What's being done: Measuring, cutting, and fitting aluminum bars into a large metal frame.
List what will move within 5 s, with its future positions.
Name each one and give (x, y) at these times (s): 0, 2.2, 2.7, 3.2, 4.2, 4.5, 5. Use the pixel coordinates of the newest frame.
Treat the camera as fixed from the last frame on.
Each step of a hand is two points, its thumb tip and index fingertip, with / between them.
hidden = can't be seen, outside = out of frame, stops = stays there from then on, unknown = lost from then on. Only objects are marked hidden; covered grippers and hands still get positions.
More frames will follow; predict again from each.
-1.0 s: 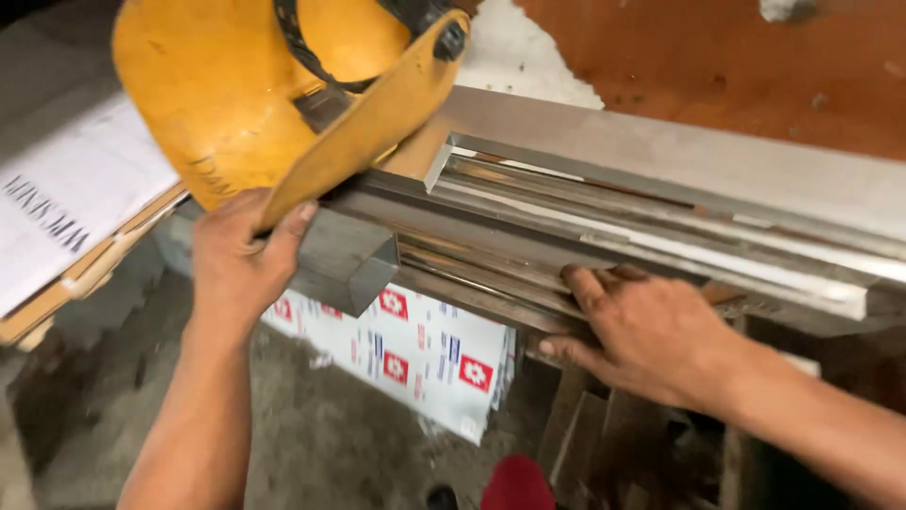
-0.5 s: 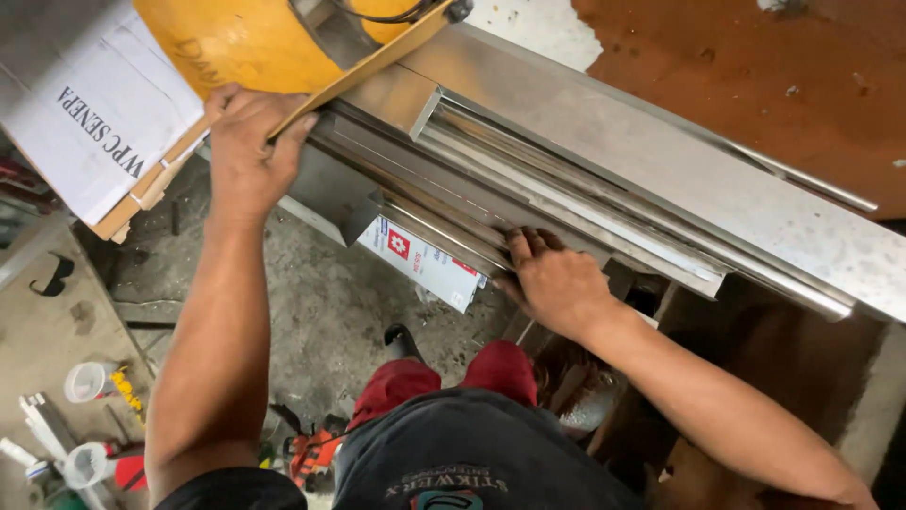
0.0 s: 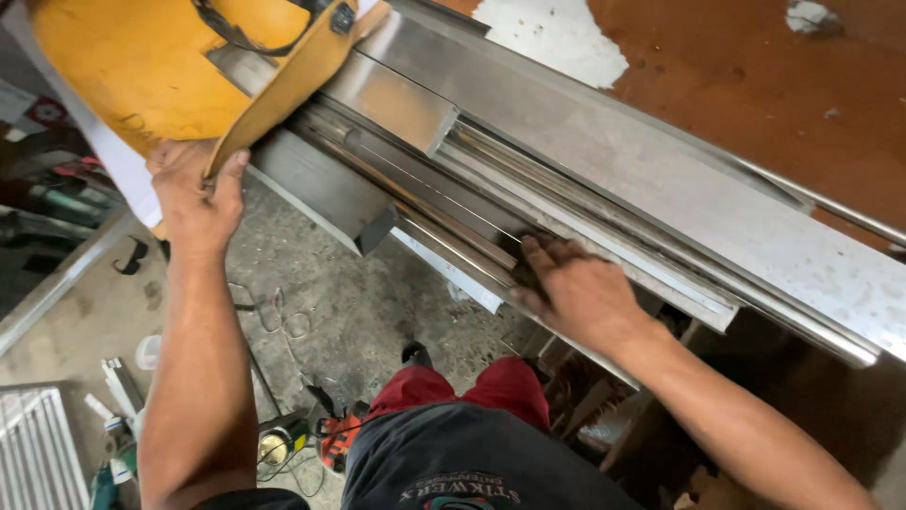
yellow welding helmet: (191, 71) (137, 5) (168, 23) (289, 107) (347, 39) (290, 54) (266, 61)
left hand: (244, 161)/(229, 156) (189, 19)/outside (204, 16)/(172, 2) (310, 152)/(299, 139) (382, 163)/(373, 137) (330, 189)/(285, 137) outside

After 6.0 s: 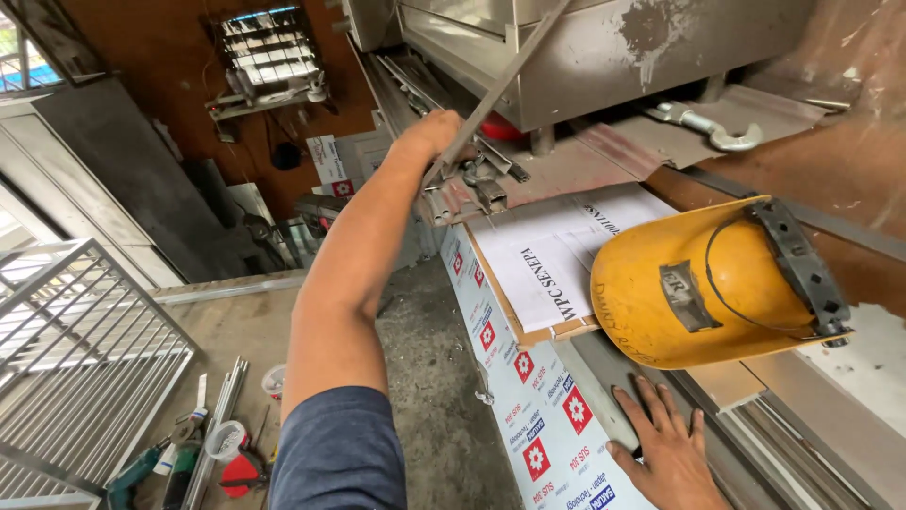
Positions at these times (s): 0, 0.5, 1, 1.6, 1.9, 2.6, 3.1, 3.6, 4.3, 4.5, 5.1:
pair of thin round metal bars: hidden hidden hidden (422, 88) (352, 40) (415, 127) (419, 119) (409, 146) (418, 158) (426, 155) (387, 114)
left hand: (467, 157)/(464, 142) (478, 167)/(473, 135) (462, 151)/(470, 137) (430, 88)/(420, 62) (357, 41)/(347, 25) (423, 145)/(421, 121) (434, 135)/(429, 121) (406, 169)/(417, 140) (411, 177)/(422, 151) (406, 177)/(428, 146) (395, 134)/(396, 100)
right hand: (611, 447)/(617, 386) (609, 450)/(616, 389) (607, 448)/(613, 387) (598, 429)/(607, 365) (490, 282)/(486, 252) (440, 230)/(434, 204) (438, 220)/(440, 213) (442, 195)/(436, 182) (429, 195)/(434, 188) (430, 187)/(440, 182) (429, 189)/(441, 184)

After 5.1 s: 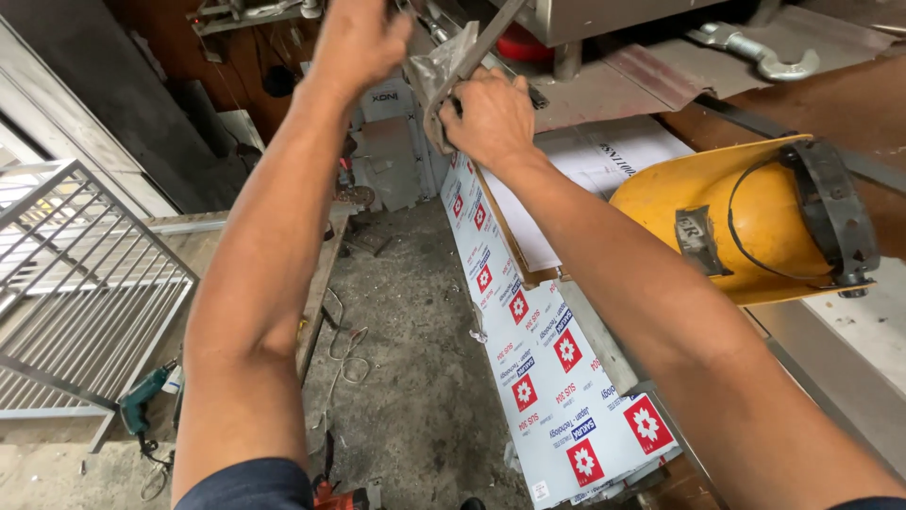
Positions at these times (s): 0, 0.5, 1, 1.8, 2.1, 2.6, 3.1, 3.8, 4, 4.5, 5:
pair of thin round metal bars: (399, 11) (376, 56) (404, 205) (340, 307) (395, 285) (401, 310) (274, 413) outside outside outside outside
left hand: (408, 38)/outside (389, 146)/(394, 87) (433, 397)/(446, 330) (378, 311)/(386, 329) (412, 284)/(419, 299) (433, 352)/(437, 363) (325, 397)/(338, 402) (242, 507)/(245, 494) outside outside outside
right hand: (443, 107)/(456, 103) (464, 82)/(453, 95) (384, 201)/(379, 185) (530, 466)/(547, 440) (603, 489)/(613, 480) (519, 439)/(527, 419) (433, 423)/(426, 404) (392, 443)/(405, 431) (376, 462)/(387, 449) outside outside

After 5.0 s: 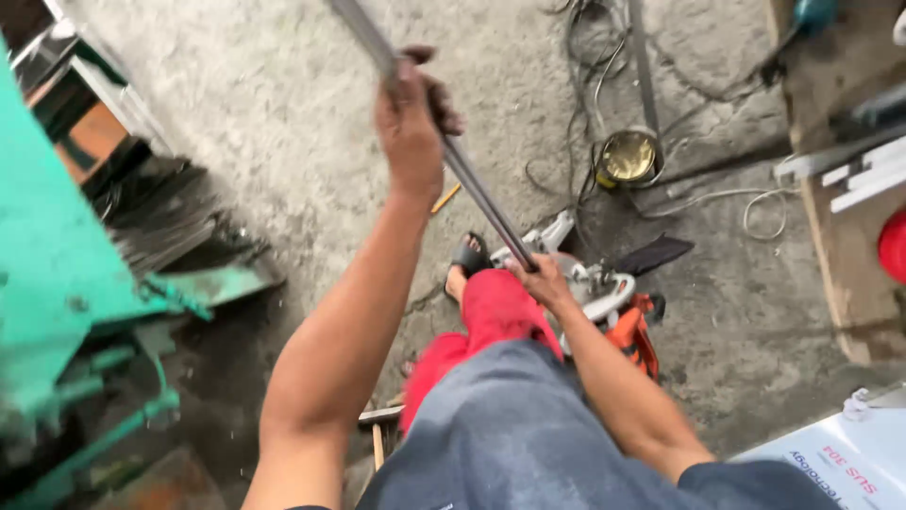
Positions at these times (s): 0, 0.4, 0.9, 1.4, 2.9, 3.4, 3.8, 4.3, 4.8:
pair of thin round metal bars: (403, 88) (484, 26) (486, 36) outside outside outside outside outside outside
orange pencil: (446, 198) (446, 198) (461, 181) (476, 63) outside outside outside outside outside
left hand: (403, 70)/(426, 55) (469, 105)/(472, 113) (460, 185)/(457, 180) (477, 72)/(481, 79) outside outside outside outside outside
right hand: (507, 261)/(520, 267) (515, 159)/(523, 168) (524, 154)/(531, 161) (512, 130)/(521, 143) outside outside outside outside outside

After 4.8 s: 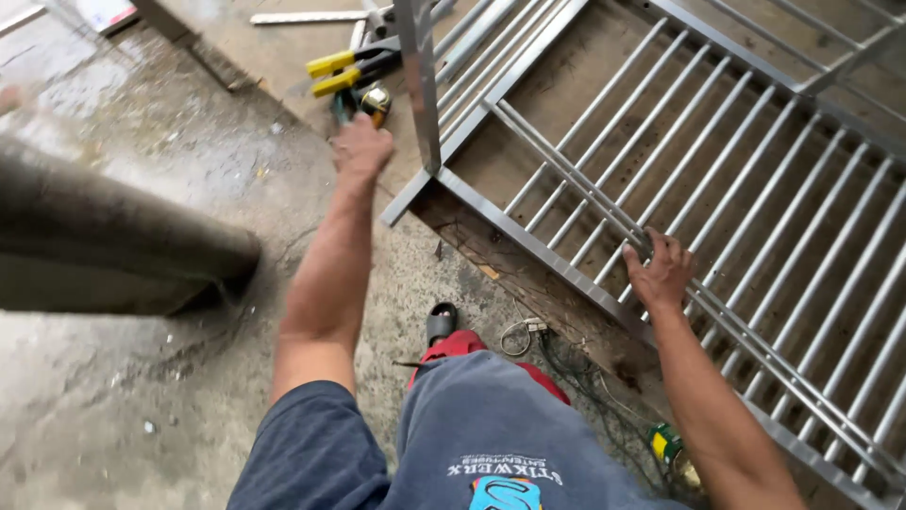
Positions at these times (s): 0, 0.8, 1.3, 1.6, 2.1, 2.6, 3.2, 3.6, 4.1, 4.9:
pair of thin round metal bars: (665, 262) (668, 277) (671, 298) stops
orange pencil: (375, 122) (346, 206) (617, 275) (669, 248) (623, 253) (487, 166) (535, 198) (514, 194) (510, 193) (505, 182)
black and yellow tape measure: (375, 101) (360, 160) (652, 236) (679, 248) (666, 253) (756, 370) (731, 363) (709, 354) (733, 375) (732, 368)
left hand: (388, 136)/(371, 129) (348, 134)/(364, 148) (660, 236)/(635, 214) (694, 271)/(678, 227) (665, 252)/(661, 253) (491, 133)/(489, 139) (547, 159)/(544, 169) (521, 159)/(525, 169) stops
right hand: (625, 250)/(650, 229) (632, 250)/(648, 243) (669, 240)/(652, 237) (706, 250)/(677, 246) (673, 261)/(668, 257) (733, 362)/(733, 362) (709, 341)/(707, 338) (696, 331)/(696, 331) (719, 350)/(730, 353) (723, 348)/(737, 352)

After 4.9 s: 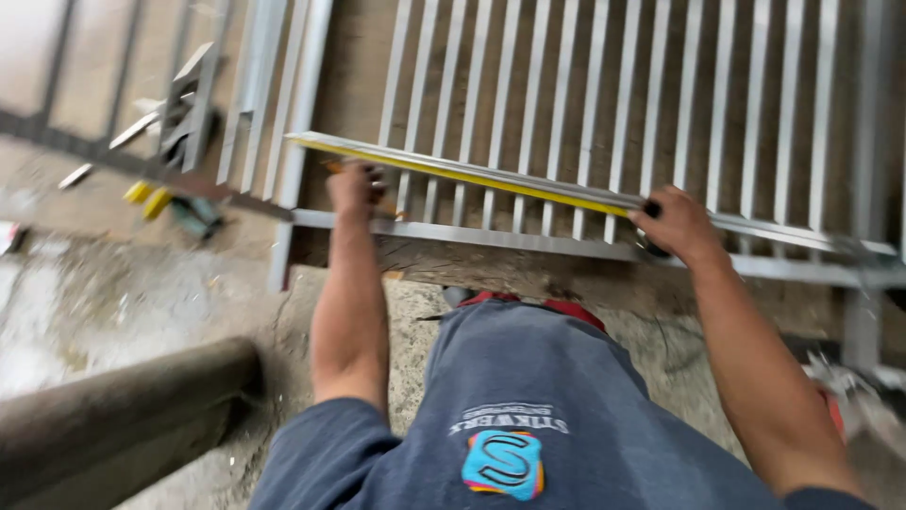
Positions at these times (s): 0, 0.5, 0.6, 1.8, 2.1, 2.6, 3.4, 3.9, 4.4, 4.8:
orange pencil: (362, 187) (560, 158) (566, 160) (583, 161) (576, 165) (583, 170) stops
left hand: (355, 155)/(371, 167) (554, 141)/(571, 151) (582, 148)/(584, 157) (613, 182)/(620, 182) (609, 188)/(609, 189) (614, 191)/(610, 192) stops

